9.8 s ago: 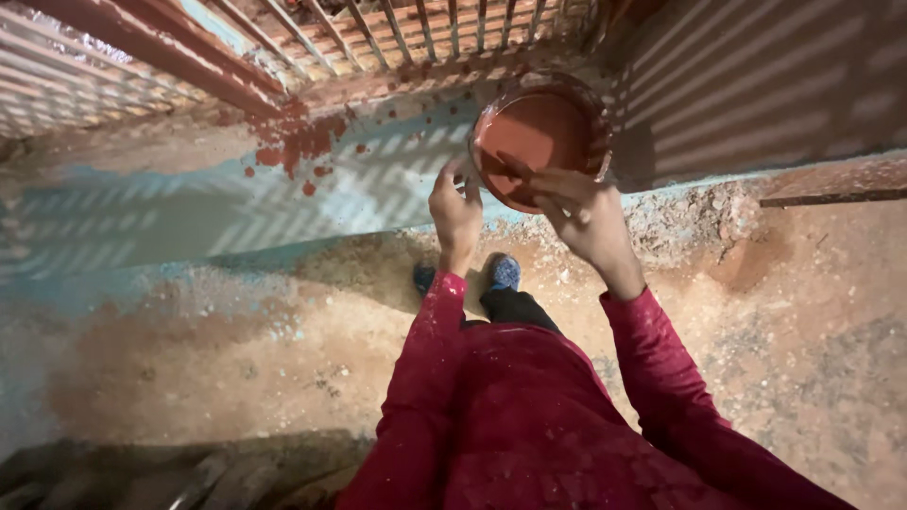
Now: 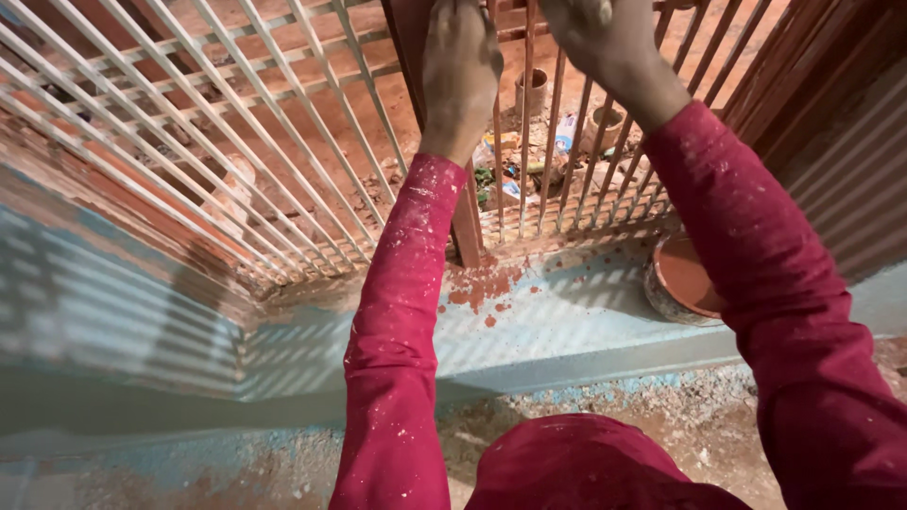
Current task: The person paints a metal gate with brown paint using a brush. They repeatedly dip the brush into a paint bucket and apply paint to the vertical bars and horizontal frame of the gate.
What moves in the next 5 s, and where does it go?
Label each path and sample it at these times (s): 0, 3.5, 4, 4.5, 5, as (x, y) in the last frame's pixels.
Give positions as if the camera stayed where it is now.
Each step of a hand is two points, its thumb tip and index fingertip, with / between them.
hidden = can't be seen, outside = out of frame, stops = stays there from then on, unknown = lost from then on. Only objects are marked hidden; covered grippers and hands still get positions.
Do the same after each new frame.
paintbrush coated in brown paint: hidden (486, 32) outside (491, 20) (505, 53)
left hand: (492, 39)/outside (402, 15)/outside (412, 44)/outside (411, 63)/(377, 9) (411, 98)/(390, 58)
right hand: outside/(555, 31) (503, 24)/(489, 28) (495, 1)/outside (500, 5)/(485, 2) (516, 71)/(508, 64)

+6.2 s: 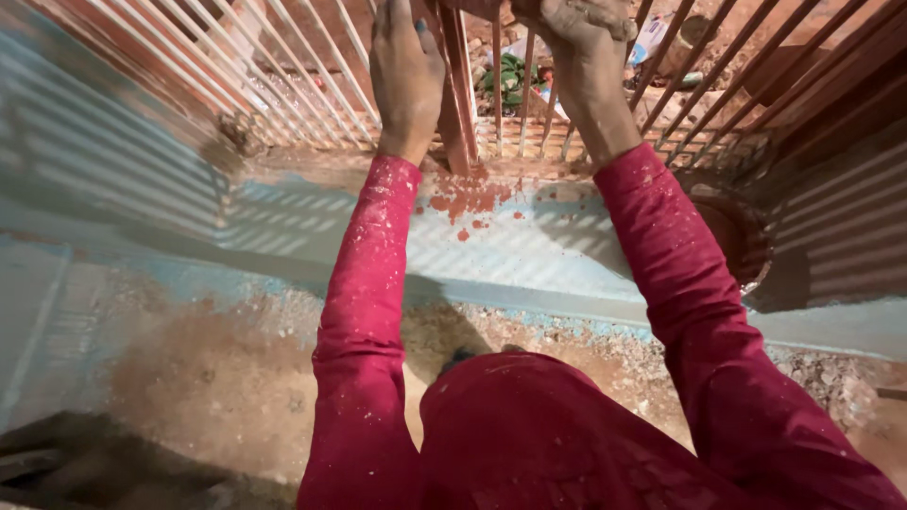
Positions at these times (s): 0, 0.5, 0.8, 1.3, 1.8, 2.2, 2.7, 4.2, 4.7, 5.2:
paintbrush coated in brown paint: (522, 7) (534, 25) (499, 100) (501, 106) (494, 91) (514, 67) (521, 103) (512, 157) (508, 125) (503, 36)
left hand: (420, 29)/outside (418, 43)/(403, 4) (421, 60)/(406, 20) (422, 63)/(407, 25) (430, 80)/(414, 48) (434, 103)/(418, 69) (440, 116)/(427, 87) (470, 146)/(451, 123) (468, 124)/(448, 97) (450, 81)/(429, 49)
right hand: (554, 10)/(562, 24) (558, 37)/(560, 28) (519, 109)/(516, 98) (518, 117)/(517, 106) (515, 112)/(514, 106) (548, 104)/(548, 90) (546, 140)/(549, 131) (518, 168)/(517, 156) (513, 137)/(511, 122) (511, 57)/(509, 37)

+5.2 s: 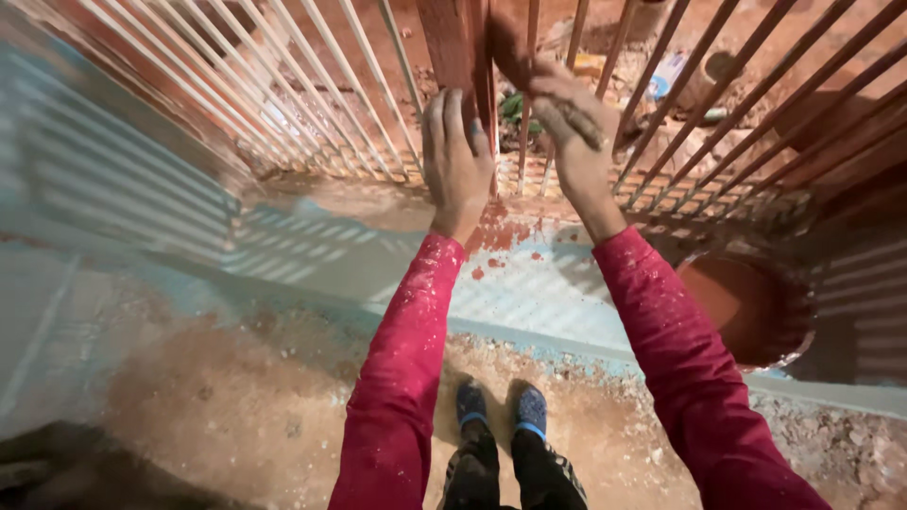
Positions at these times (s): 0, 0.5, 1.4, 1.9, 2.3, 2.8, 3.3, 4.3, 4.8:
paintbrush coated in brown paint: (533, 79) (525, 41) (537, 46) (527, 81) (547, 31) (550, 46) (540, 95) (545, 115) (537, 135)
left hand: (473, 119)/(455, 87) (466, 93)/(447, 54) (474, 89)/(458, 54) (473, 93)/(457, 59) (479, 91)/(464, 54) (481, 95)/(462, 58) (486, 106)/(470, 78) (478, 132)/(470, 108) (477, 138)/(468, 115)
right hand: (541, 101)/(540, 80) (532, 66)/(527, 47) (558, 67)/(560, 58) (548, 93)/(543, 79) (562, 68)/(560, 51) (564, 75)/(564, 59) (559, 105)/(556, 93) (559, 134)/(558, 120) (547, 150)/(544, 139)

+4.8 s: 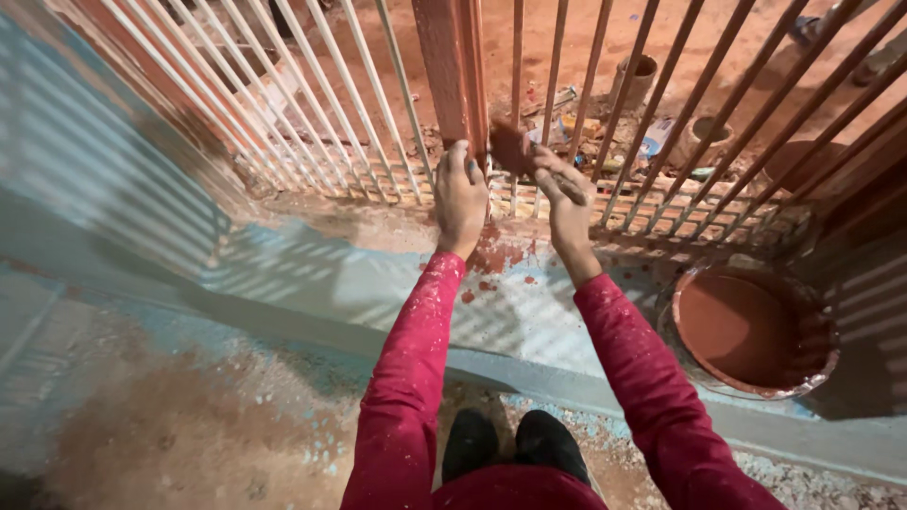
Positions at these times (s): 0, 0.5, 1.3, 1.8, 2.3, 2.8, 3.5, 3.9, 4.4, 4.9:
paintbrush coated in brown paint: (530, 159) (528, 161) (524, 185) (516, 222) (753, 320) (750, 364) (674, 383) (523, 225) (525, 217) (515, 213)
left hand: (471, 159)/(463, 137) (474, 166)/(466, 143) (468, 175)/(457, 147) (476, 202)/(467, 181) (543, 267)/(537, 246) (574, 296)/(574, 273) (537, 276)/(532, 254) (503, 236)/(497, 224) (494, 235)/(488, 211) (497, 228)/(491, 209)
right hand: (540, 173)/(537, 162) (539, 174)/(537, 161) (538, 199)/(536, 188) (519, 239)/(518, 227) (743, 357)/(763, 342) (751, 403)/(763, 387) (663, 438)/(662, 405) (524, 269)/(528, 254) (522, 254)/(520, 241) (513, 252)/(511, 238)

